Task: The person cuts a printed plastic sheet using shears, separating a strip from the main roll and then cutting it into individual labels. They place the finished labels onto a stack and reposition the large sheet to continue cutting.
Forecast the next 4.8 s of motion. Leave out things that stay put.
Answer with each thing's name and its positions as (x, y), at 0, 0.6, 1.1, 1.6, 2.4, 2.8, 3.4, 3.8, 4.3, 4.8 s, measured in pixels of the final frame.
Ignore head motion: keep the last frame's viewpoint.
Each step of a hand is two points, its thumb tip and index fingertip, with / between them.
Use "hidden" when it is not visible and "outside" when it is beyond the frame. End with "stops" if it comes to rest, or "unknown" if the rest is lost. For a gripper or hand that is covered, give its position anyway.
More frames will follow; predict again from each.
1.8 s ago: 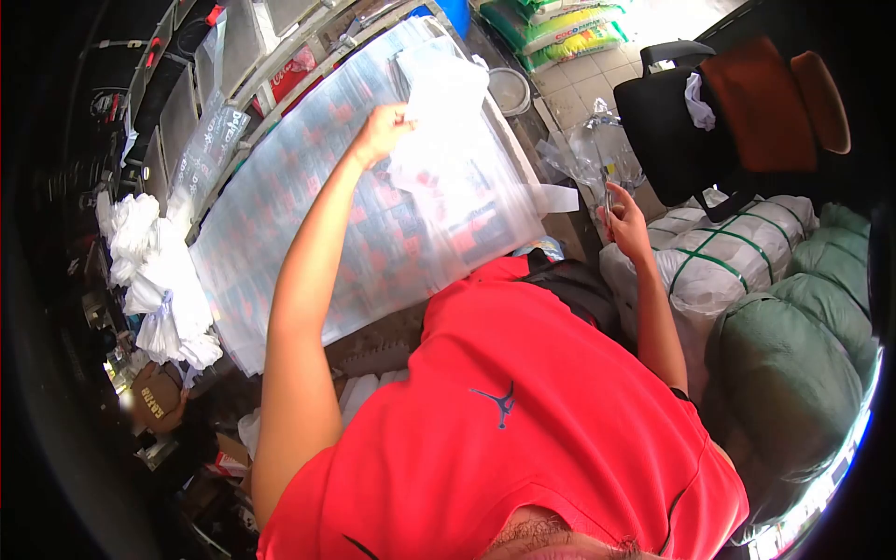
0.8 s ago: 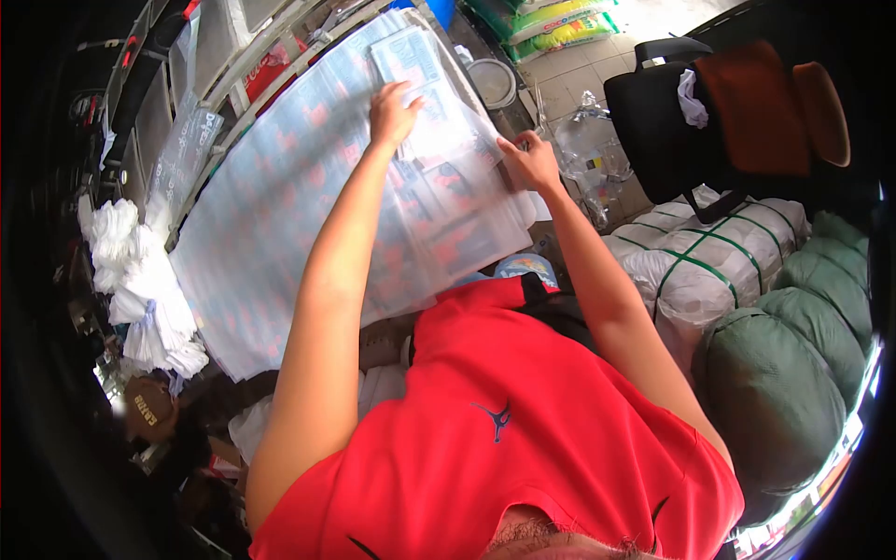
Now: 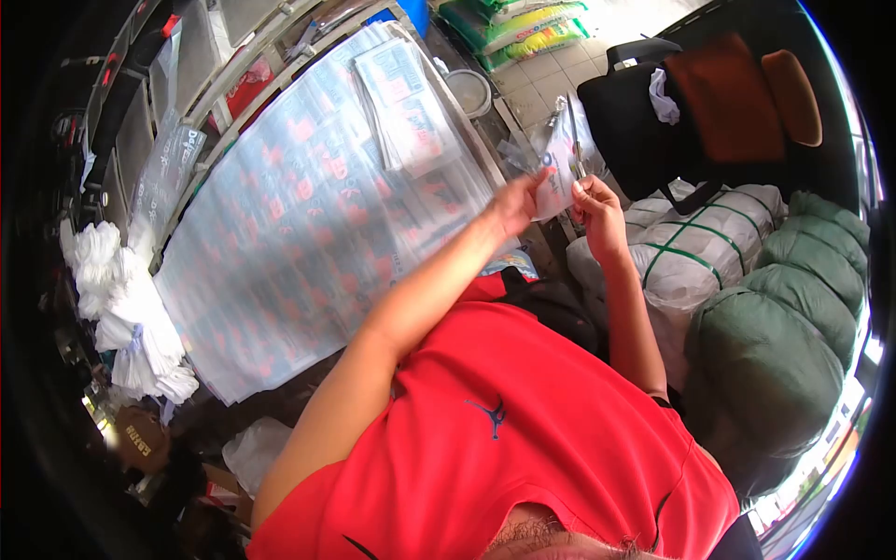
metal shears: (578, 161) (547, 199) (436, 220) (381, 337) (456, 322) (426, 288) (422, 297) (368, 326) (282, 411) (321, 489)
large printed plastic sheet: (315, 217) (315, 217) (315, 217) (315, 217) (315, 217) (303, 228) (298, 238) (287, 231) (264, 252) (262, 259)
left hand: (537, 164)/(551, 168) (397, 113)/(372, 115) (383, 324)/(392, 330) (368, 328)/(381, 328) (343, 344)/(356, 341) (329, 378)/(339, 373) (278, 388)/(283, 386) (216, 384)/(221, 382) (190, 381)/(196, 370) (190, 383)/(197, 371)
right hand: (577, 180)/(578, 195) (543, 202)/(532, 211) (457, 248)/(439, 214) (393, 371)/(393, 321) (430, 331)/(444, 326) (411, 303)/(429, 290) (415, 310)/(418, 295) (358, 333)/(364, 313) (282, 384)/(286, 376) (311, 386)/(331, 385)

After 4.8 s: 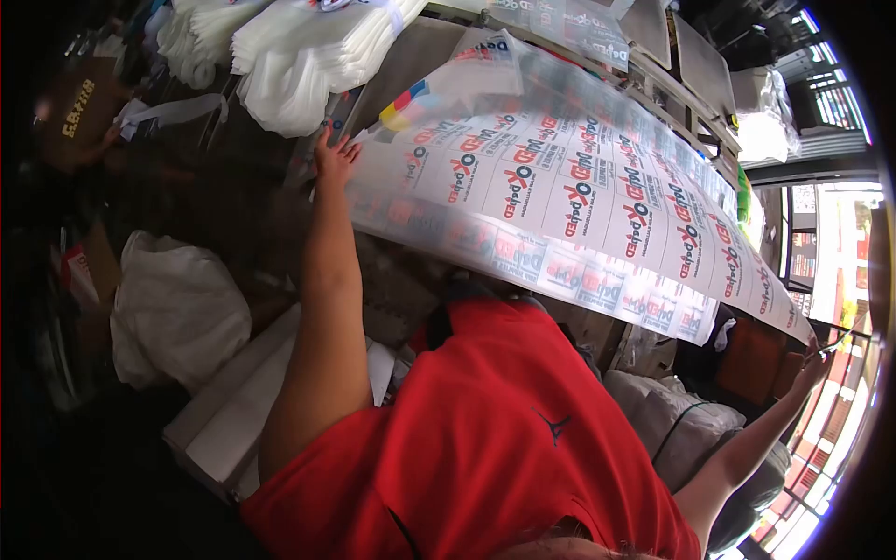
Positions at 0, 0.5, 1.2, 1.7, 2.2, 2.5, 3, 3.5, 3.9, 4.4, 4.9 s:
metal shears: (829, 349) (767, 315) (349, 209) (341, 184) (352, 168) (368, 150) (396, 112) (409, 99) (411, 91) (443, 49) (499, 7)
large printed plastic sheet: (574, 175) (556, 186) (538, 184) (544, 182) (550, 180) (545, 180) (549, 173) (553, 177) (545, 176) (551, 175) (548, 189)
plastic edge strip with color bars: hidden hidden hidden hidden hidden hidden (374, 105) (388, 92) (389, 88) (402, 70) (393, 74)
left hand: (325, 122)/(337, 125) (378, 140)/(377, 139) (374, 140)/(367, 148) (362, 142)/(363, 149) (361, 145)/(358, 153) (358, 144)/(356, 151) (357, 135)/(353, 143) (361, 125)/(354, 134) (361, 123)/(356, 132) (359, 121)/(355, 129) (351, 137)/(359, 145)
right hand: (816, 334)/(819, 337) (758, 316)/(767, 318) (357, 216)/(336, 230) (345, 188)/(334, 203) (347, 186)/(342, 186) (366, 158)/(364, 152) (397, 118)/(397, 113) (425, 105)/(406, 110) (417, 95)/(412, 94) (452, 45)/(439, 50) (492, 9)/(501, 8)

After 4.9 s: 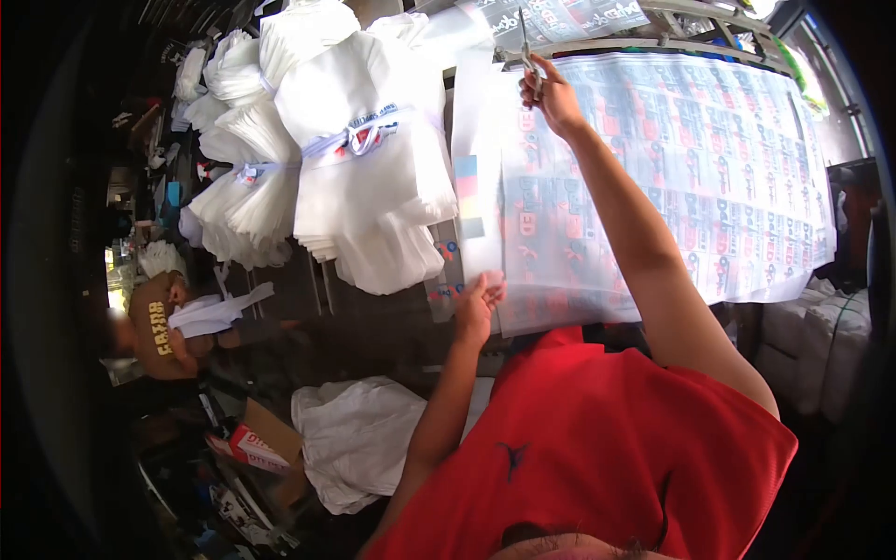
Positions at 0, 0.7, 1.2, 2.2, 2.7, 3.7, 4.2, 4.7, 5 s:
metal shears: (528, 59) (729, 355) (785, 319) (765, 333) (623, 405) (601, 386) (596, 378) (590, 362) (584, 348)
large printed plastic sheet: (665, 182) (665, 182) (690, 189) (681, 216) (675, 234) (678, 241) (682, 230) (687, 222) (686, 218)
plastic edge strip with color bars: (476, 182) (479, 197) (481, 263) stops
left hand: (483, 271)/(493, 273) (542, 249)/(507, 244) (540, 242)/(527, 233) (567, 324)/(562, 318) (564, 331)/(563, 316) (575, 350)/(572, 336) (571, 354)/(571, 339) (567, 361)/(567, 345) (560, 361)/(561, 346)
right hand: (526, 69)/(527, 55) (715, 339)/(711, 346) (784, 306)/(780, 314) (763, 333)/(761, 313) (634, 421)/(626, 402) (602, 410)/(602, 382) (595, 394)/(596, 365) (587, 373)/(589, 346) (585, 363)/(585, 339)

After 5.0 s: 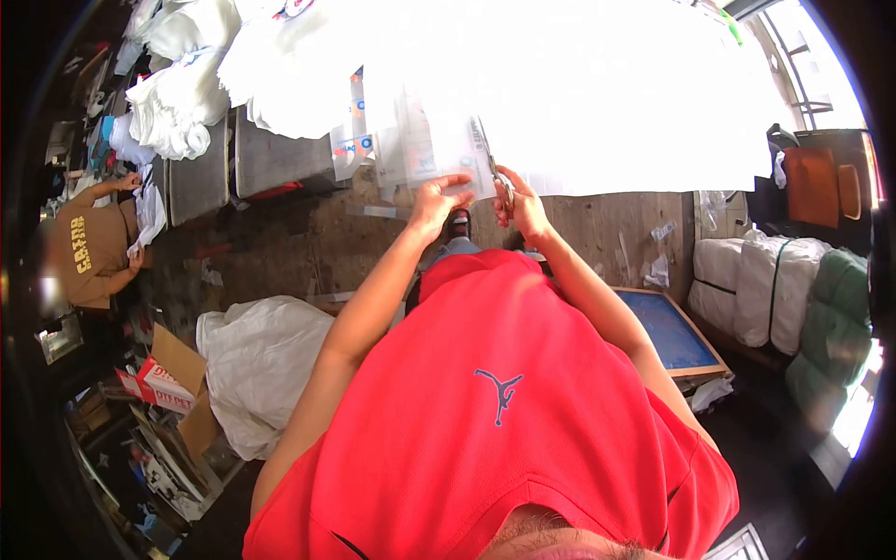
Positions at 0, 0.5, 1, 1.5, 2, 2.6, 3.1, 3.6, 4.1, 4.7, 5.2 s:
metal shears: (494, 171) (489, 167) (485, 152) (473, 128) (466, 113) (473, 106) (468, 120) (456, 92) (450, 73) (446, 66) (442, 58)
large printed plastic sheet: (602, 95) (599, 96) (601, 94) (602, 83) (596, 90) (586, 101) (598, 93) (594, 80) (587, 71) (595, 65) (589, 61)
printed plastic label strip: (455, 133) (451, 129) (451, 130) (435, 116) (427, 112) (437, 111) (435, 108) (423, 102) (416, 95) (409, 93) (406, 91)
left hand: (469, 190)/(469, 176) (465, 192)/(467, 177) (466, 191)/(466, 176) (452, 180)/(453, 164) (442, 173)/(443, 159) (452, 177)/(449, 162) (449, 176)/(449, 161) (442, 182)/(441, 165) (436, 184)/(436, 167) stops
right hand: (496, 180)/(496, 168) (488, 170)/(489, 158) (483, 151)/(482, 142) (471, 128)/(470, 122) (476, 112)/(470, 112) (489, 106)/(476, 109) (461, 120)/(465, 112) (450, 85)/(449, 82) (447, 65)/(444, 68) (438, 58)/(438, 60) (437, 50)/(429, 54)

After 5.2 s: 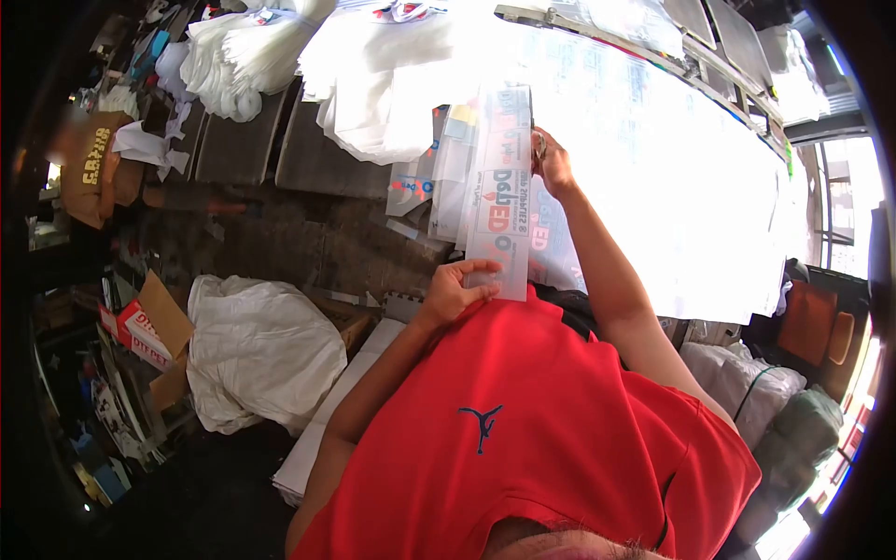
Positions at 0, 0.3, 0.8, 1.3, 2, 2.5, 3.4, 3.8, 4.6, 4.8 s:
metal shears: (536, 139) (535, 132) (534, 128) (534, 121) (632, 268) (642, 337) (660, 308) (635, 329) (609, 343) (607, 354)
large printed plastic sheet: (658, 175) (655, 174) (656, 172) (656, 171) (662, 214) (662, 214) (662, 214) (662, 214) (662, 214) (656, 228)
printed plastic label strip: (503, 179) (500, 179) (500, 181) (498, 184) (521, 164) (609, 65) (606, 50) (586, 26) hidden hidden
left hand: (497, 284)/(500, 267) (495, 286)/(498, 271) (494, 290)/(497, 272) (492, 289)/(495, 272) (491, 210)/(497, 192) (545, 79)/(549, 49) outside (557, 46)/(570, 18) (528, 277)/(517, 284) (564, 274)/(563, 265)
right hand: (536, 130)/(524, 126) (536, 125)/(523, 120) (536, 116)/(523, 115) (536, 121)/(531, 110) (635, 273)/(635, 258) (647, 357)/(643, 336) (664, 339)/(662, 312) (624, 350)/(629, 326) (617, 363)/(607, 354) (622, 371)/(613, 365)

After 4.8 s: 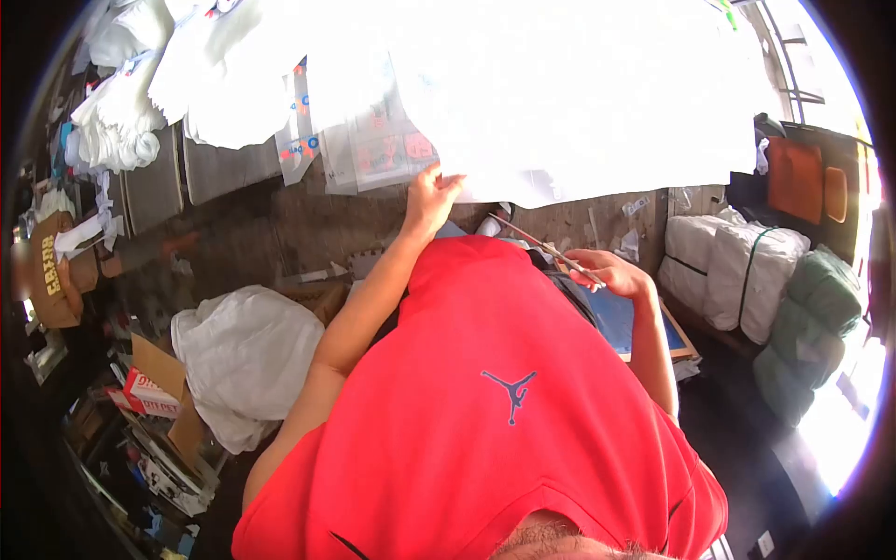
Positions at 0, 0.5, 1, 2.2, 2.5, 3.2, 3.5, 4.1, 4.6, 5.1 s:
metal shears: (550, 251) (535, 254) (507, 223) (503, 229) (492, 225) (479, 203) (473, 188) (464, 175) (462, 172) (462, 168)
large printed plastic sheet: (581, 98) (570, 124) (568, 140) (561, 145) (564, 140) (572, 129) (571, 122) (574, 113) (572, 109) (575, 103)
left hand: (466, 175)/(464, 167) (452, 194)/(415, 153) (458, 193)/(452, 174) (460, 200)/(454, 179) (457, 195)/(449, 175) (444, 195)/(438, 172) (440, 195)/(435, 173) (434, 195)/(430, 174) stops
right hand: (572, 267)/(565, 261) (560, 258)/(543, 280) (526, 228)/(501, 232) (507, 237)/(494, 228) (491, 233)/(482, 221) (478, 220)/(470, 202) (477, 206)/(474, 185) (466, 189)/(466, 170) (460, 177)/(461, 158) (459, 175)/(461, 154)

